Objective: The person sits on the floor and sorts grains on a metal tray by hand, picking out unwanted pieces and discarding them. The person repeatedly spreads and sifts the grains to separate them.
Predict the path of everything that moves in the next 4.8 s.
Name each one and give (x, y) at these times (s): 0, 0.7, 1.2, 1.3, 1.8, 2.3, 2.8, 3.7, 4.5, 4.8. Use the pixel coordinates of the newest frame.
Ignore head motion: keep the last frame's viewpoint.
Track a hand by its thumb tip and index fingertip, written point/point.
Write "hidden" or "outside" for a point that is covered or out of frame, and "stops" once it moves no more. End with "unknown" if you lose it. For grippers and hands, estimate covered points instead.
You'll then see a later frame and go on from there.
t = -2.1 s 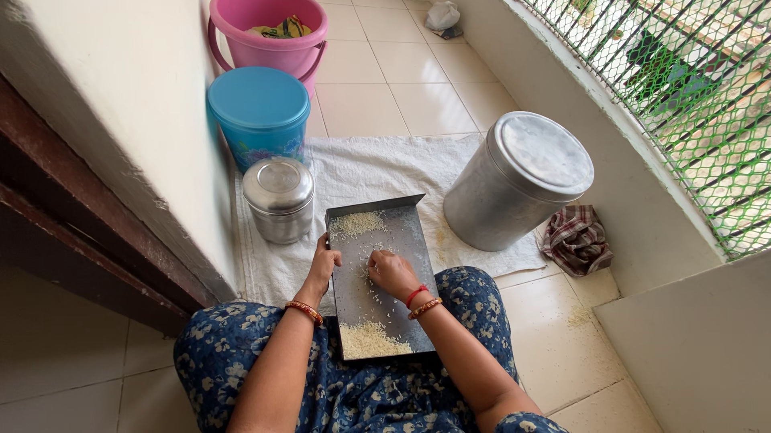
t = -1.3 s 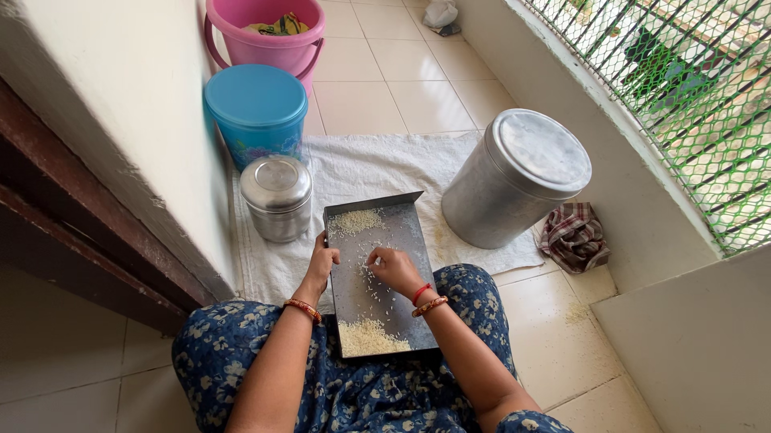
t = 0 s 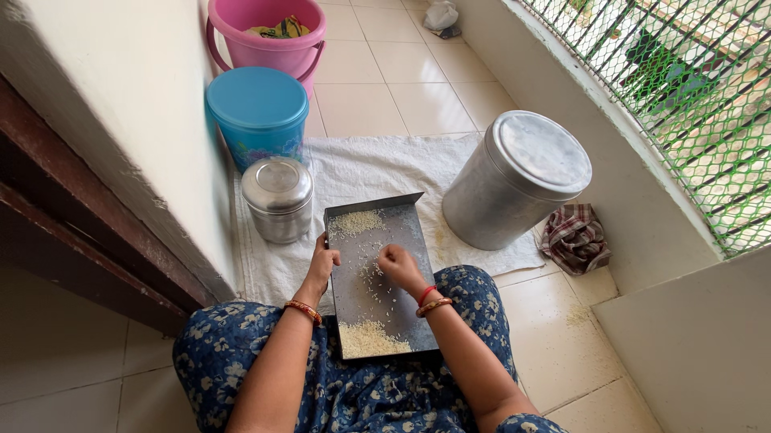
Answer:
right hand: (381, 259)/(382, 262) (378, 274)/(378, 272) (384, 260)/(381, 259) (383, 265)/(384, 262) (378, 271)/(380, 268) (378, 263)/(382, 260) (400, 255)/(393, 255) (390, 268)/(389, 263) (393, 275)/(401, 276) (391, 276)/(397, 279)

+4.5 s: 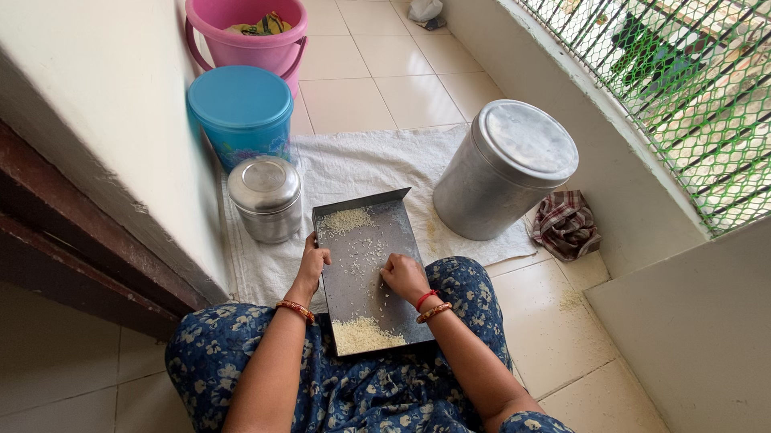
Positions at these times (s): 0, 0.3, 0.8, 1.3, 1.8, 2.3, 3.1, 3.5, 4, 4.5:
left hand: (329, 259)/(323, 233) (328, 260)/(321, 231) (329, 260)/(323, 232) (328, 261)/(322, 233) (326, 261)/(320, 232) (326, 261)/(320, 232) (328, 257)/(320, 231) (325, 254)/(318, 232) (324, 237)/(318, 230) (321, 236)/(319, 229)
right hand: (383, 271)/(391, 271) (381, 273)/(387, 275) (376, 271)/(374, 268) (476, 267)/(482, 268) (417, 295)/(413, 290) (357, 287)/(355, 284) (475, 256)/(482, 237) (390, 234)/(388, 236) (383, 238)/(389, 258) (358, 248)/(349, 266)

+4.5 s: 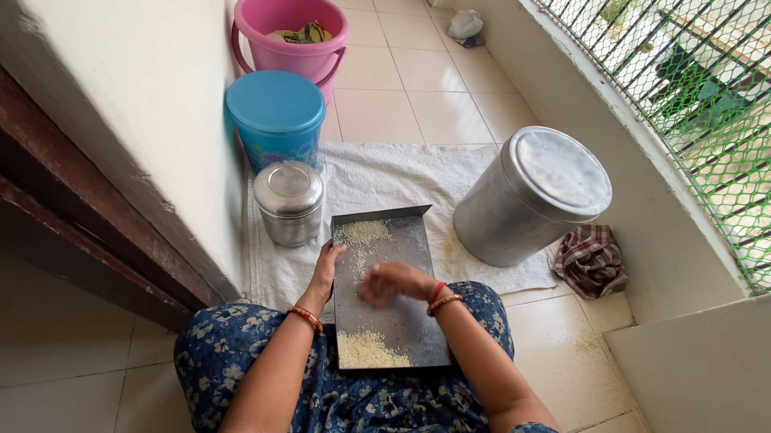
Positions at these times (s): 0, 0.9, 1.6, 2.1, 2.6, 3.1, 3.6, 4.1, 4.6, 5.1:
right hand: (378, 265)/(367, 281) (345, 240)/(340, 231) (380, 230)/(373, 232) (403, 234)/(405, 238) (378, 248)/(372, 250) (361, 278)/(354, 276) (375, 316)/(370, 317) (412, 285)/(408, 283) (408, 366)/(414, 361) (409, 359)/(412, 354)

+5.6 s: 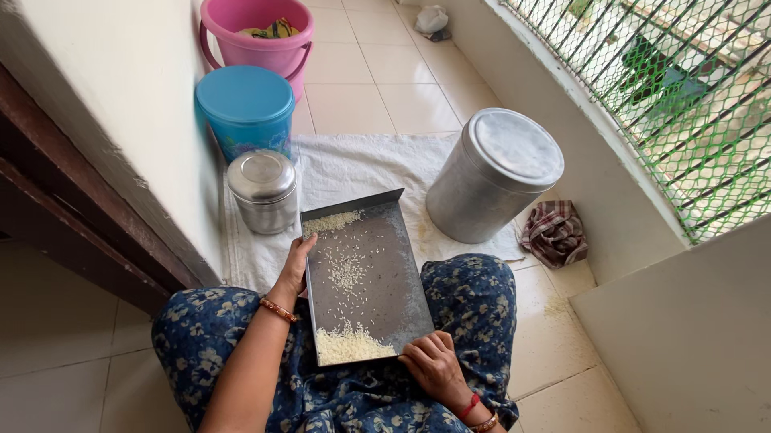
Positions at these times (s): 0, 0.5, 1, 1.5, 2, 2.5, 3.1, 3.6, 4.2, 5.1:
dark rectangular metal tray: (363, 279) (383, 283) (389, 287) stops
left hand: (314, 235)/(313, 238) (338, 237)/(329, 234) (345, 239)/(342, 232) (346, 238)/(344, 232) (348, 238)/(346, 232) (350, 238)/(346, 233) stops
right hand: (401, 358)/(405, 352) (398, 286)/(402, 277) (354, 256)/(355, 253) (356, 249)/(361, 247) (356, 263)/(363, 261) (373, 247)/(377, 245) (368, 251)/(371, 248) (384, 238)/(383, 241) (391, 256)/(396, 257) (385, 253)/(393, 256)

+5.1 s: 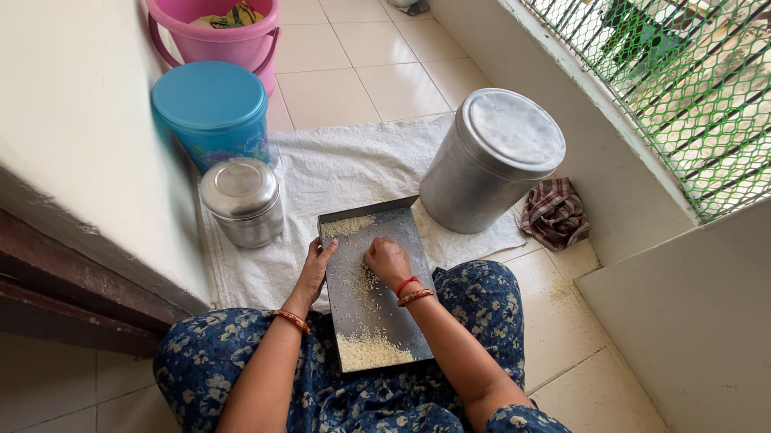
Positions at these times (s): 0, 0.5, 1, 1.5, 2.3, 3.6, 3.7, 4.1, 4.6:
right hand: (367, 252)/(376, 254) (391, 243)/(392, 243) (380, 259)/(384, 259) (406, 243)/(405, 242) (380, 255)/(380, 254) (375, 262)/(377, 258) (371, 263)/(373, 258) (378, 250)/(378, 252) (379, 253)/(382, 250)

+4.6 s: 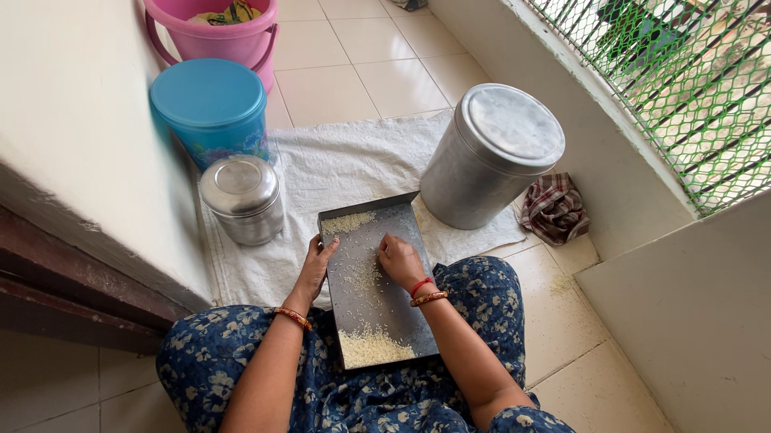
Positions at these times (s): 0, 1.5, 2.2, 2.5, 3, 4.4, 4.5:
right hand: (379, 251)/(383, 248) (392, 241)/(392, 244) (389, 263)/(390, 259) (391, 264)/(392, 260) (390, 265)/(394, 262) (358, 260)/(364, 258) (359, 260)/(366, 258)

